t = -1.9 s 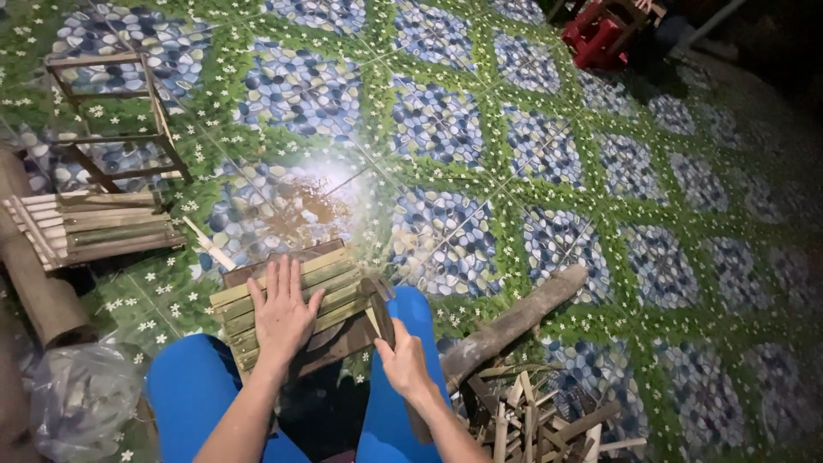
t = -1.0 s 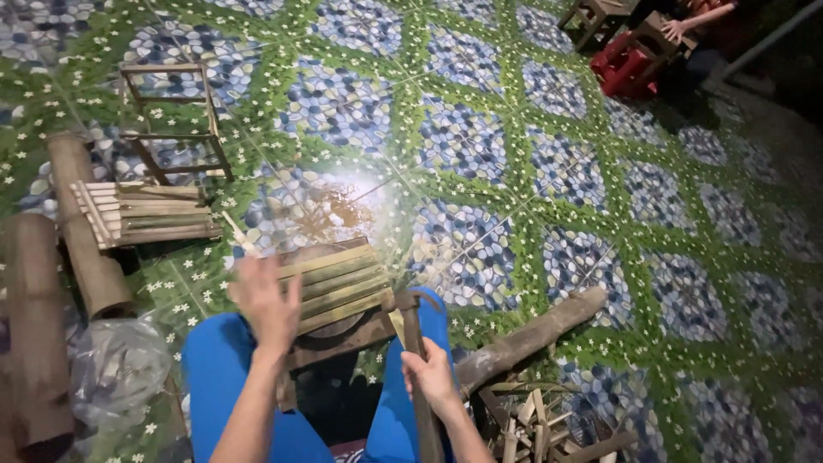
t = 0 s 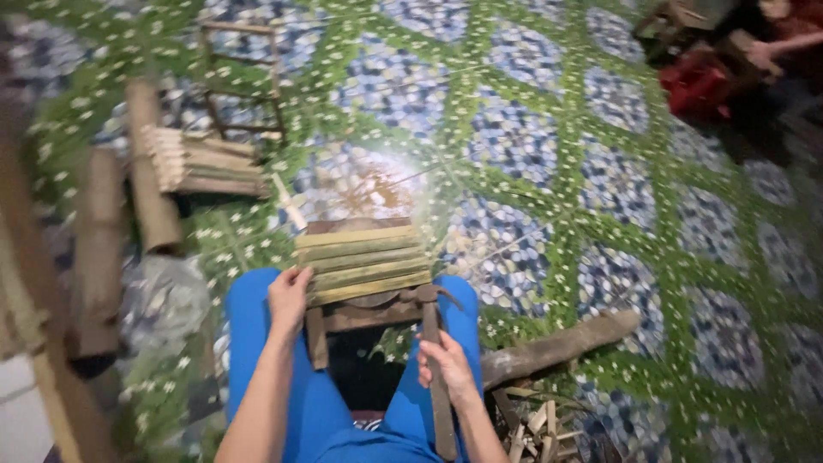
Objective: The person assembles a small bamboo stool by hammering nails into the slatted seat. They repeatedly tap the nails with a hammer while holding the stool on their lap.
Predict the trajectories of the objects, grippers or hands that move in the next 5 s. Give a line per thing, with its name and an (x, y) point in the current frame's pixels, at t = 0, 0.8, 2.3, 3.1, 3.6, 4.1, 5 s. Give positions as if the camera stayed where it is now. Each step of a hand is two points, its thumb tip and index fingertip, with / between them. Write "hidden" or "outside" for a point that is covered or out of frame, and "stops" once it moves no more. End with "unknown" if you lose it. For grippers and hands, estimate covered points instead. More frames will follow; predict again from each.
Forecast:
claw hammer with wooden handle: (435, 360) (353, 294) (342, 294) (350, 307) (345, 309) (353, 310) (352, 321)
left hand: (309, 270)/(308, 280) (301, 252)/(302, 249) (300, 249)/(302, 245) (302, 270)/(309, 267) stops
right hand: (420, 343)/(418, 335) (341, 294)/(346, 276) (327, 295)/(333, 279) (335, 308)/(343, 288) (331, 310)/(342, 290) (338, 311)/(346, 293) (338, 326)/(344, 307)

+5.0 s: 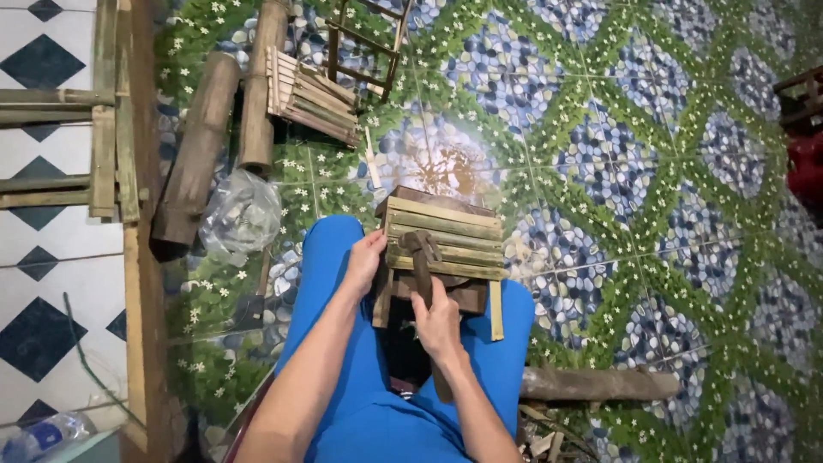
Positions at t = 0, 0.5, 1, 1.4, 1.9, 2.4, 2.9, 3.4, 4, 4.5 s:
claw hammer with wooden handle: (427, 296) (423, 303) (422, 314) (423, 314) (482, 344) (509, 337) (499, 352) (520, 322) (508, 296) (506, 310)
left hand: (386, 236)/(389, 229) (386, 235)/(388, 229) (388, 236)/(391, 229) (387, 237)/(388, 230) (398, 256)/(392, 233) (394, 252)/(396, 237) (380, 254)/(370, 238) (472, 251)/(468, 218) (472, 245)/(466, 216) (470, 244)/(465, 215)
right hand: (414, 296)/(422, 280) (411, 300)/(425, 284) (410, 310)/(416, 295) (411, 314)/(417, 300) (474, 319)/(475, 327) (507, 319)/(509, 310) (493, 335)/(497, 328) (508, 306)/(513, 308) (500, 283)/(508, 274) (501, 298)/(508, 288)

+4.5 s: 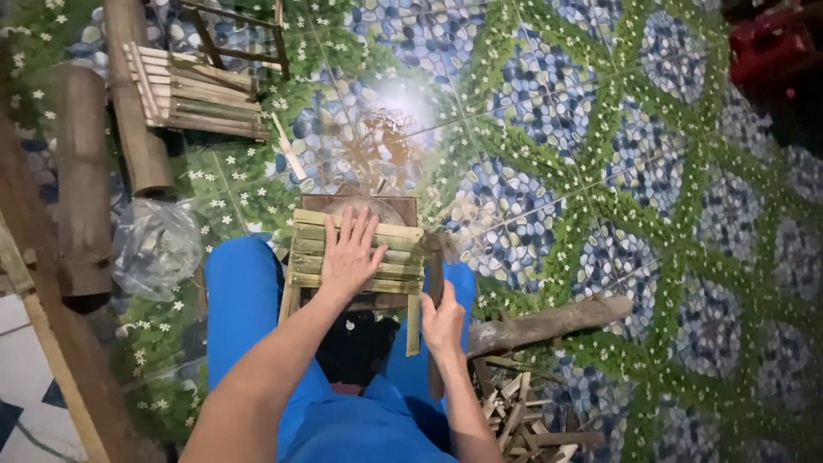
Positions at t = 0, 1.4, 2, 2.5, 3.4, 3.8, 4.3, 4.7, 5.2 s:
claw hammer with wooden handle: (436, 306) (434, 334) (440, 343) (445, 341) (435, 347) (432, 344) (432, 349) (410, 336) (412, 335)
left hand: (388, 247)/(376, 218) (388, 245)/(378, 218) (389, 245)/(378, 217) (388, 244)/(377, 217) (389, 244)/(380, 212) (286, 233)/(275, 219) (298, 257)/(301, 254) (306, 265)/(305, 262) (340, 259)/(321, 229)
right hand: (428, 295)/(436, 282) (426, 328)/(430, 313) (427, 338)/(437, 323) (438, 336)/(441, 323) (426, 344)/(429, 326) (421, 342)/(428, 329) (420, 347)/(422, 337) (394, 330)/(403, 313) (400, 336)/(406, 335)

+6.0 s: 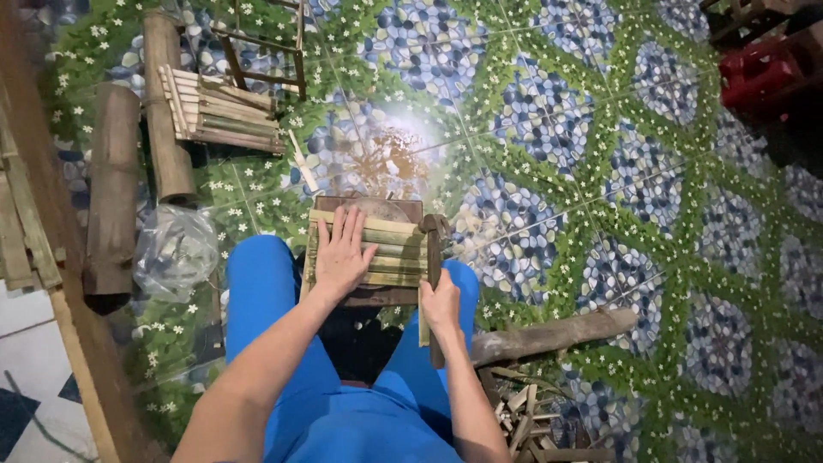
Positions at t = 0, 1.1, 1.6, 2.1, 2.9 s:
claw hammer with wooden handle: (435, 283) (445, 309) (440, 311) (443, 324) (451, 334)
right hand: (423, 282)/(428, 276) (434, 308)/(439, 305) (430, 312)/(434, 308) (433, 321)/(438, 308) (439, 328)/(439, 336)

